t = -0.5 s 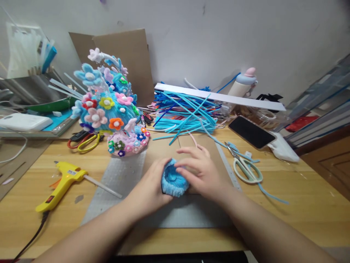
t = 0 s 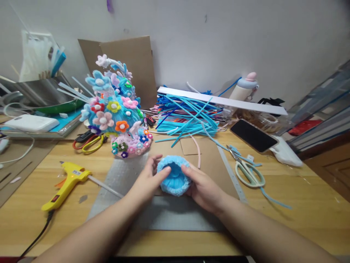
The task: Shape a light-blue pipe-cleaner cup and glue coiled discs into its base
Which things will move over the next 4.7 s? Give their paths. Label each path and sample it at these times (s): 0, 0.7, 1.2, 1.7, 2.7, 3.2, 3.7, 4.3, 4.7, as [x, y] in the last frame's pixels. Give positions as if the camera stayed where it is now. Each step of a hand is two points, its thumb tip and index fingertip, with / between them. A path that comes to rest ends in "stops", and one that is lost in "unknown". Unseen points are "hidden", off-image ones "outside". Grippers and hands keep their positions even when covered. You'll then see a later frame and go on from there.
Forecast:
light-blue pipe-cleaner cup: [174, 175] [168, 179] stops
left hand: [173, 172]/[165, 157] [169, 176]/[166, 168] [171, 176]/[169, 171] [171, 176]/[170, 171] [172, 178]/[167, 165] [171, 175]/[168, 166] [170, 175]/[169, 166] [173, 177]/[173, 169] [173, 175]/[172, 168]
right hand: [180, 165]/[172, 163] [175, 174]/[167, 168] [174, 177]/[167, 168] [174, 176]/[167, 170] [177, 170]/[167, 165] [175, 175]/[166, 167] [177, 172]/[168, 167] [176, 176]/[168, 168] [177, 175]/[169, 166]

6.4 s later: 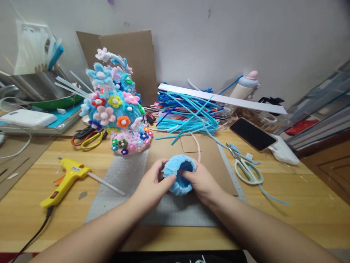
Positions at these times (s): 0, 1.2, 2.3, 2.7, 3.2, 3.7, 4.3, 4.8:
light-blue pipe-cleaner cup: [180, 175] [175, 166] [171, 174] [171, 175] [172, 175] [171, 174] [173, 171] [170, 173]
left hand: [179, 175]/[176, 165] [171, 172]/[167, 150] [173, 196]/[174, 181] [173, 197]/[174, 182] [174, 194]/[174, 183] [175, 192]/[173, 185] [177, 199]/[175, 175] [163, 183]/[167, 182]
right hand: [176, 170]/[176, 161] [185, 156]/[181, 152] [183, 186]/[181, 188] [178, 189]/[170, 183] [178, 185]/[169, 183] [176, 184]/[169, 185] [185, 177]/[178, 177] [182, 185]/[174, 183]

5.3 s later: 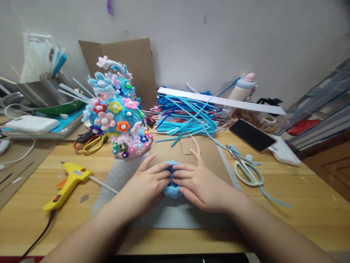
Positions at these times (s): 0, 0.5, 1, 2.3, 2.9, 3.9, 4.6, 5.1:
light-blue pipe-cleaner cup: [172, 179] [172, 179] [171, 178] [170, 178] [170, 178] [172, 177] [170, 172] [169, 172]
right hand: [181, 189]/[173, 188] [181, 185]/[173, 189] [179, 181]/[177, 191] [177, 182]/[172, 180] [175, 178]/[172, 179] [178, 180]/[180, 187] [192, 178]/[178, 174] [184, 177]/[176, 177]

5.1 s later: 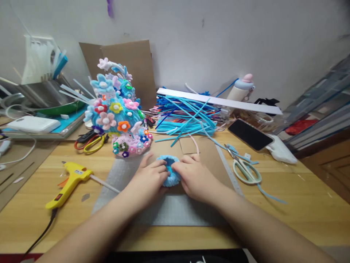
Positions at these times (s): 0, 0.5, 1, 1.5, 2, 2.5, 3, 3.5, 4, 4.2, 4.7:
light-blue pipe-cleaner cup: [169, 171] [169, 172] [168, 172] [168, 171] [168, 172] [171, 165] [172, 171] [171, 168] [169, 167] [172, 164] [167, 185]
left hand: [168, 185]/[170, 180] [168, 185]/[169, 181] [166, 188]/[170, 182] [165, 188]/[171, 176] [162, 163]/[172, 160] [150, 150]/[168, 155] [157, 161]/[153, 152] [161, 180]/[162, 152] [166, 183]/[161, 153] [166, 169]/[165, 158] [162, 171]/[167, 164]
right hand: [183, 176]/[175, 176] [180, 177]/[172, 174] [179, 182]/[171, 181] [177, 176]/[172, 161] [180, 164]/[175, 154] [180, 159]/[174, 159] [186, 153]/[183, 150] [183, 187]/[177, 153] [180, 179]/[174, 153] [182, 169]/[175, 153] [177, 165]/[172, 161]

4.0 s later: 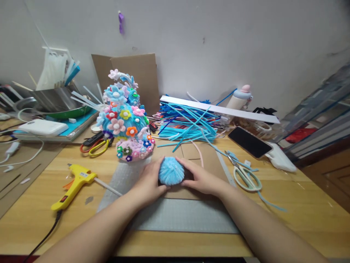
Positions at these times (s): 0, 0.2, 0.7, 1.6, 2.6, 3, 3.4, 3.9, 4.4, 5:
light-blue pipe-cleaner cup: [171, 172] [174, 168] [170, 188] [174, 188] [180, 174] [176, 170] stops
light-blue pipe cleaner: [220, 152] [220, 152] [220, 152] [220, 152] [220, 152] [220, 152] [220, 152] [220, 152] [214, 145] [221, 121]
left hand: [168, 187]/[164, 158] [168, 174]/[167, 163] [165, 175]/[169, 169] [167, 175]/[164, 178] [163, 161]/[168, 168] [159, 162]/[158, 161] [164, 175]/[166, 159] [174, 183]/[178, 166] [159, 167]/[160, 153] [159, 171]/[164, 164]
right hand: [181, 183]/[176, 157] [184, 174]/[178, 158] [179, 170]/[174, 165] [177, 180]/[170, 175] [185, 169]/[181, 158] [191, 156]/[186, 151] [188, 160]/[184, 153] [183, 165]/[178, 158] [206, 149]/[210, 155] [217, 111]/[212, 112]

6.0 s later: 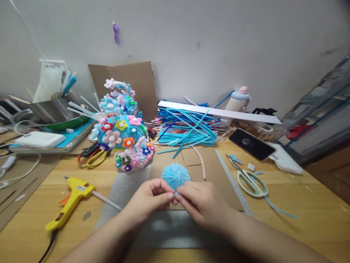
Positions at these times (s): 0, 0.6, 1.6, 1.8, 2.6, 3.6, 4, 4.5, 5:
light-blue pipe cleaner: [177, 194] [176, 196] [176, 195] [175, 195] [199, 226] [198, 219] [200, 227] [203, 229] [204, 226]
left hand: [176, 195]/[171, 196] [177, 204]/[174, 196] [177, 198]/[175, 201] [175, 195]/[172, 199] [174, 194]/[172, 197] [176, 209]/[175, 206] [174, 190]/[171, 193] [174, 189]/[172, 195] [171, 196]/[174, 198]
right hand: [179, 197]/[179, 202] [176, 198]/[181, 204] [177, 200]/[184, 213] [175, 199]/[181, 211] [173, 197]/[177, 200] [175, 204]/[174, 207] [174, 195]/[178, 200] stops

